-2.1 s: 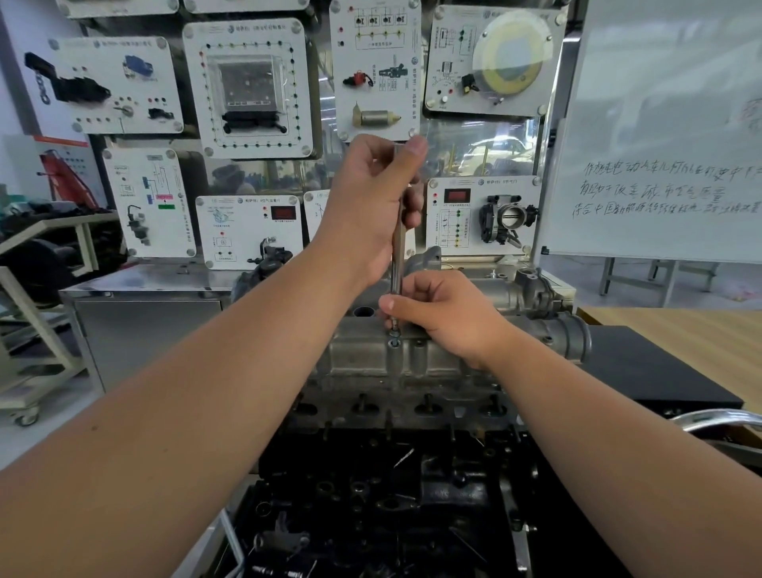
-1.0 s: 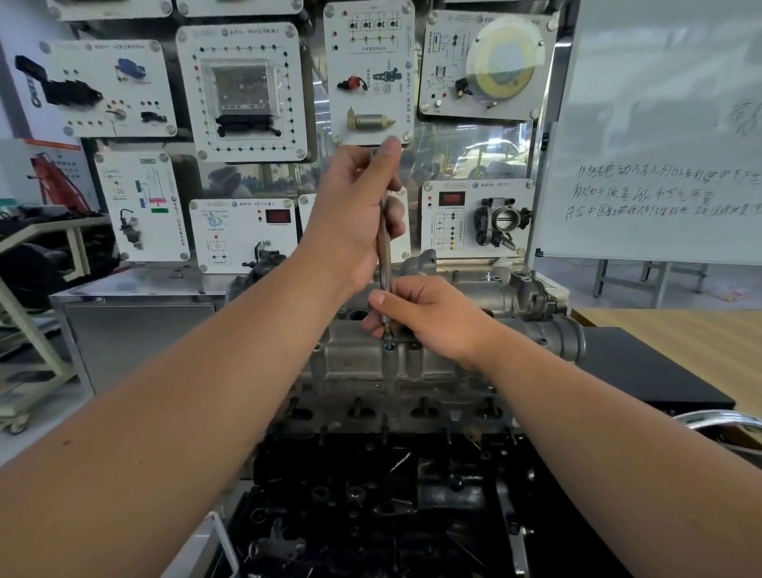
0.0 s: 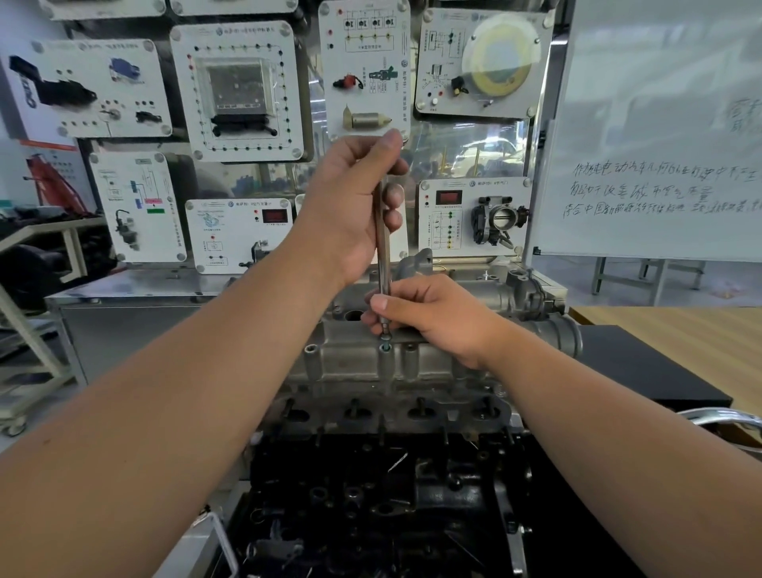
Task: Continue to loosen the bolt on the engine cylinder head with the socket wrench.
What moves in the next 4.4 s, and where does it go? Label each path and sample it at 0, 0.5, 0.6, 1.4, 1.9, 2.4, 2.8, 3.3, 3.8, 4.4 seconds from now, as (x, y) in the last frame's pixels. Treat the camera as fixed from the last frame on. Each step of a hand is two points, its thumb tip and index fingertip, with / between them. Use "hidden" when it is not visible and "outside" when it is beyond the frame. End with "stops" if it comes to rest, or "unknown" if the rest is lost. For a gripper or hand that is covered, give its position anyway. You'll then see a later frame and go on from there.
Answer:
left hand: (393, 139)/(386, 154) (392, 142)/(388, 161) (375, 131)/(402, 164) (394, 142)/(407, 164) (398, 139)/(416, 159) (381, 132)/(411, 159) (375, 128)/(414, 155) (375, 130)/(397, 154) (402, 144)/(393, 157) (407, 144)/(390, 154)
right hand: (373, 301)/(365, 310) (374, 297)/(360, 305) (374, 299)/(360, 304) (379, 304)/(369, 304) (375, 303)/(363, 305) (375, 303)/(364, 309) (375, 308)/(381, 308) (374, 304)/(368, 310) (374, 309)/(382, 306) (374, 307)/(365, 313)

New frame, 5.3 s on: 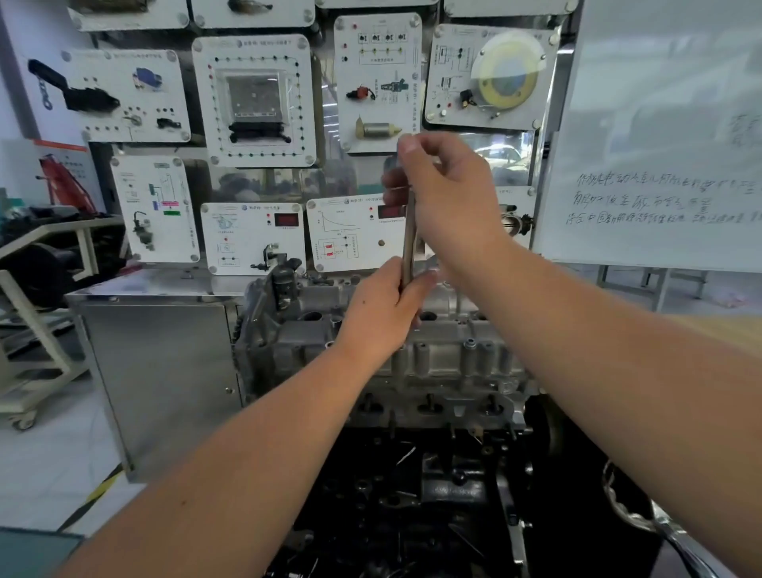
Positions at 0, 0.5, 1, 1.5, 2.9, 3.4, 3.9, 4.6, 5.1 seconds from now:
left hand: (430, 271)/(415, 291) (412, 296)/(401, 316) (402, 288)/(409, 322) (406, 293)/(416, 316) (413, 293)/(412, 311) (411, 292)/(414, 306) (409, 300)/(420, 303) (413, 301)/(415, 306) (413, 305)/(406, 307)
right hand: (403, 141)/(395, 158) (412, 142)/(383, 181) (406, 153)/(375, 182) (417, 154)/(377, 187) (387, 224)/(389, 219) (396, 222)/(396, 217) (387, 223)/(388, 218) (388, 216)/(389, 215) (384, 223)/(393, 211)

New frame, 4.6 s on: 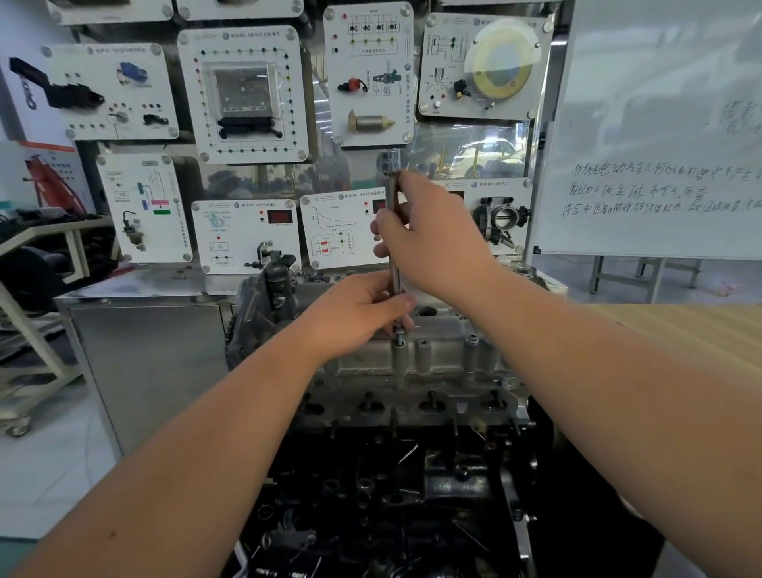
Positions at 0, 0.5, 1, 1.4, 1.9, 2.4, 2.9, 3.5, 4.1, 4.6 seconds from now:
right hand: (384, 208)/(386, 207) (380, 215)/(390, 203) (377, 215)/(380, 195) (377, 223)/(387, 222) (383, 227)/(384, 201) (383, 227)/(389, 222) (397, 231)/(394, 217) (395, 227)/(397, 210) (387, 222)/(388, 173) (386, 219)/(387, 195)

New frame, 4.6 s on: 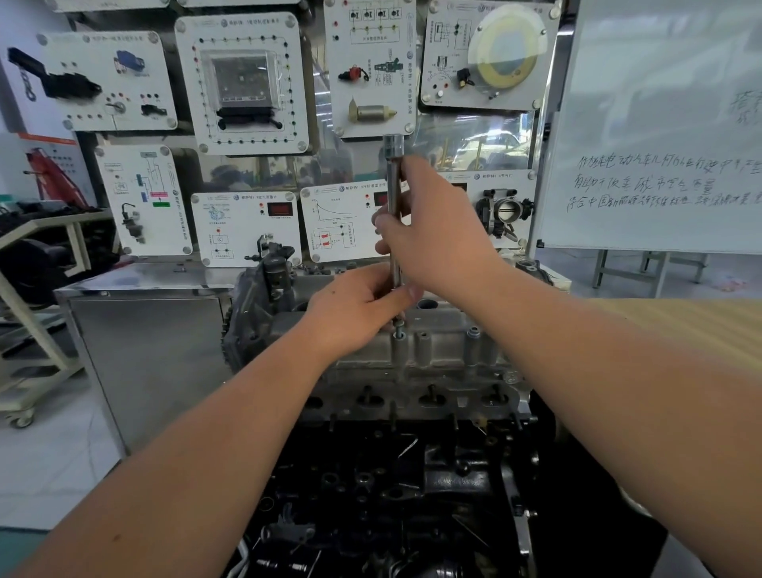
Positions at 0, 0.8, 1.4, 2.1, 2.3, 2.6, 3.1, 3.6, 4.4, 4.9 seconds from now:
left hand: (420, 283)/(407, 301) (421, 286)/(408, 293) (418, 284)/(415, 298) (418, 283)/(410, 301) (408, 286)/(417, 295) (416, 286)/(411, 302) (424, 300)/(414, 314) (411, 285)/(412, 302) (419, 289)/(414, 295) (417, 288)/(418, 290)
right hand: (386, 209)/(387, 184) (389, 217)/(395, 204) (392, 220)/(396, 213) (387, 214)/(386, 204) (395, 220)/(397, 202) (392, 215)/(392, 205) (396, 224)/(394, 212) (389, 202)/(390, 199) (386, 202)/(393, 171) (385, 211)/(390, 179)

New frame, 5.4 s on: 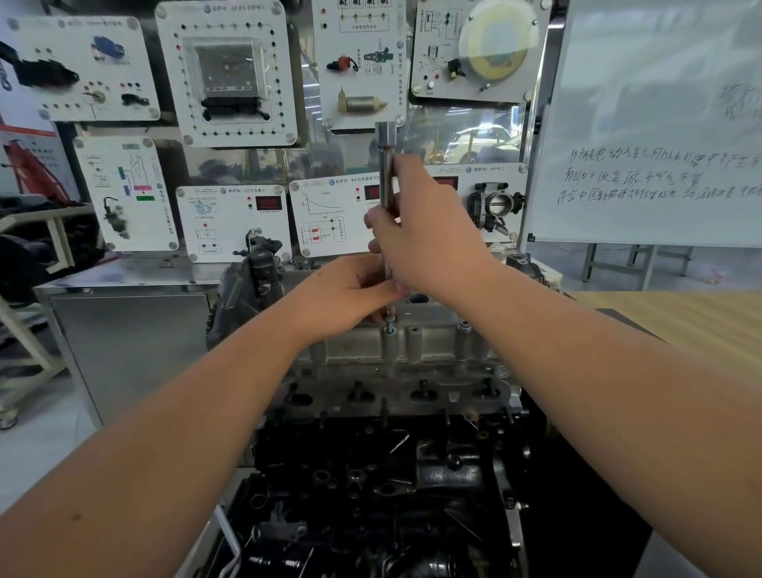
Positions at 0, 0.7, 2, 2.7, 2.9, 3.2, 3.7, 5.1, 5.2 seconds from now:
left hand: (406, 281)/(401, 296) (406, 282)/(403, 303) (409, 289)/(386, 307) (402, 282)/(397, 296) (404, 284)/(388, 300) (404, 285)/(399, 295) (406, 286)/(394, 300) (414, 286)/(394, 293) (416, 287)/(394, 302)
right hand: (376, 206)/(381, 179) (376, 212)/(381, 205) (381, 215)/(383, 210) (383, 214)/(378, 189) (379, 217)/(376, 202) (389, 212)/(389, 200) (383, 221)/(383, 208) (378, 212)/(381, 190) (381, 212)/(382, 202)

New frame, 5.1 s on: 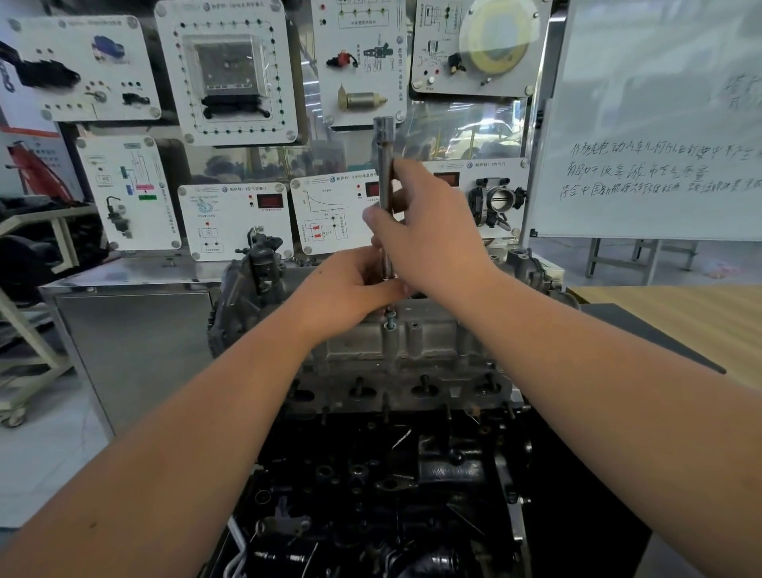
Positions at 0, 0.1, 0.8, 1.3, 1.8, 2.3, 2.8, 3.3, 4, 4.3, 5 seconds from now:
right hand: (376, 207)/(380, 186) (380, 208)/(381, 198) (370, 204)/(372, 196) (381, 206)/(382, 201) (376, 200)/(377, 177) (383, 203)/(380, 202) (383, 205)/(385, 206) (377, 205)/(381, 206) (384, 203)/(379, 197) (378, 205)/(378, 196) (376, 210)/(373, 176)

